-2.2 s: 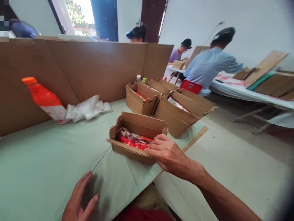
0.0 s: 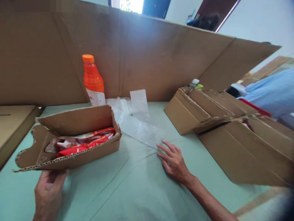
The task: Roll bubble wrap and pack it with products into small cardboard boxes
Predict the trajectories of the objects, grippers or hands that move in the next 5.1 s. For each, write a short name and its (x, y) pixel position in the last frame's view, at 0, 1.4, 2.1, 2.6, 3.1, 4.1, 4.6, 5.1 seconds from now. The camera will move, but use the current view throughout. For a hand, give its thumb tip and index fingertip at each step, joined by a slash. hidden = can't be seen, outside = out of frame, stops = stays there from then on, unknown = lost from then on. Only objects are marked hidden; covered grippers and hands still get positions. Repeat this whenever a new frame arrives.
small cardboard box with red and white snack packets: (73, 141) hidden (42, 171) stops
bubble wrap strip: (140, 130) (123, 126) (139, 166) (132, 174) (132, 177) (130, 193) (132, 202) (139, 216)
right hand: (164, 156)/(157, 154) (139, 141)/(135, 138) (167, 183)/(161, 172) outside (153, 219)/(145, 218) outside outside outside

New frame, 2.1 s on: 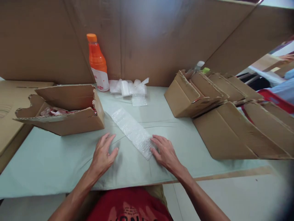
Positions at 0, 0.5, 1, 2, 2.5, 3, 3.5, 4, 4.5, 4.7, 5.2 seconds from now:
small cardboard box with red and white snack packets: (64, 112) (64, 112) (64, 112) (64, 112) (64, 112) (64, 112) (64, 112) (64, 112) (67, 110) (69, 110) (74, 109)
bubble wrap strip: (132, 132) (126, 136) (125, 135) (122, 145) (122, 150) (126, 158) (120, 162) (127, 156) (61, 91) (70, 104) (74, 104)
left hand: (116, 145)/(115, 135) (125, 127)/(125, 120) (113, 170)/(120, 155) (113, 162)/(115, 152) (113, 161)/(114, 152) (114, 163)/(116, 152) (116, 164)/(112, 149) (87, 147)/(84, 132) (53, 130)/(53, 120) (53, 129)/(52, 119) (48, 133)/(26, 122)
right hand: (153, 146)/(150, 138) (148, 179)/(142, 171) (136, 161)/(130, 160) (130, 172)/(126, 166) (131, 169)/(127, 163) (132, 169)/(128, 161) (128, 168)/(126, 160) (129, 156)/(128, 157) (69, 93)/(73, 93) (75, 103)/(74, 105) (108, 102)/(108, 99)

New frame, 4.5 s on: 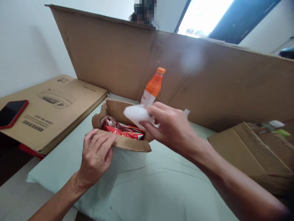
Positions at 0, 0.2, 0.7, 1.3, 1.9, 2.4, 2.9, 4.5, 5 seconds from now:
small cardboard box with red and white snack packets: (123, 128) (123, 127) (125, 126) (156, 153) (135, 147) (76, 104) (87, 84) hidden hidden
small cardboard box with two red snack packets: (246, 153) (246, 153) (246, 153) (246, 153) (246, 153) (246, 153) (246, 153) (248, 158) (219, 197)
bubble wrap strip: (137, 115) (123, 119) (127, 122) (127, 122) (127, 122) (127, 122) hidden hidden hidden
left hand: (109, 145)/(117, 138) (109, 144)/(117, 136) (96, 141)/(86, 124) (126, 178)/(123, 156) (120, 177)/(102, 144) (76, 125)/(49, 109) (89, 97)/(69, 83) unknown
right hand: (143, 120)/(144, 120) (127, 120)/(125, 122) (166, 137)/(163, 131) (168, 163)/(167, 156) (148, 157)/(152, 143) (118, 144)/(118, 130) (120, 145)/(118, 136) (271, 173)/(291, 166) outside

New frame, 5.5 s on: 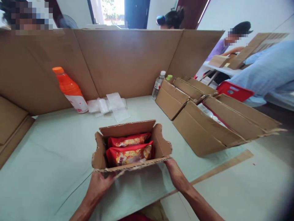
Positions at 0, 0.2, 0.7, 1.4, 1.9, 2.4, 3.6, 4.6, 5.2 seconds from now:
small cardboard box with two red snack packets: (131, 149) (102, 135) (91, 131) (85, 131) (83, 127) (83, 127) (83, 127) (89, 130) (90, 125)
bubble wrap strip: (118, 107) (118, 107) (118, 107) (124, 130) (128, 150) (128, 151) (119, 176) (95, 127) (96, 131)
left hand: (117, 167)/(114, 166) (91, 155)/(87, 154) (83, 149)/(77, 147) (74, 150)/(60, 144) (120, 177)/(128, 164) (123, 160)/(122, 149) (117, 175)/(112, 161) (66, 153)/(70, 142) (63, 158)/(44, 144)
right hand: (165, 156)/(152, 153) (134, 136)/(125, 133) (131, 121)/(126, 116) (137, 136)/(134, 139) (138, 163)/(134, 167) (138, 170)/(130, 163) (128, 177)/(123, 167) (93, 125)/(101, 126) (120, 123)/(120, 122)

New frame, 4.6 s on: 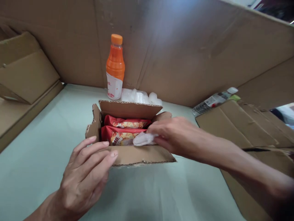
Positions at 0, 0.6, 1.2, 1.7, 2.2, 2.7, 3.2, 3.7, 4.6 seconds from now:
small cardboard box with two red snack packets: (129, 134) (129, 126) (143, 160) (115, 170) (24, 151) outside hidden hidden hidden
bubble wrap strip: (145, 139) (138, 140) (138, 140) (138, 140) hidden hidden hidden hidden hidden
left hand: (102, 163)/(118, 157) (91, 158)/(76, 135) (115, 188)/(108, 167) (82, 220)/(57, 177) unknown
right hand: (143, 135)/(153, 141) (183, 151)/(177, 144) (161, 167)/(160, 163) (133, 174)/(134, 165) (85, 156)/(78, 141) (90, 156)/(82, 150) (73, 183)/(75, 172) (201, 190)/(198, 177) outside

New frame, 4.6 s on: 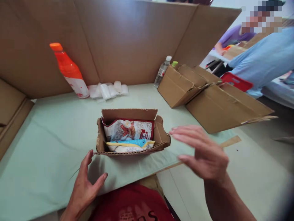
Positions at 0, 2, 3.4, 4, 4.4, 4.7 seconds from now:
small cardboard box with white and blue snack packets: (131, 134) (91, 108) (85, 104) stops
bubble wrap strip: hidden hidden (126, 132) (130, 140) (130, 132) (130, 133)
left hand: (103, 171)/(91, 152) (88, 127)/(82, 125) (89, 146)/(79, 137) (122, 153)/(126, 152) (129, 165)/(130, 145) (127, 161)/(134, 152)
right hand: (173, 153)/(168, 139) (107, 89)/(108, 91) (142, 131)/(136, 133) (133, 122)/(133, 120) (130, 112)/(129, 112) (130, 112)/(130, 110)

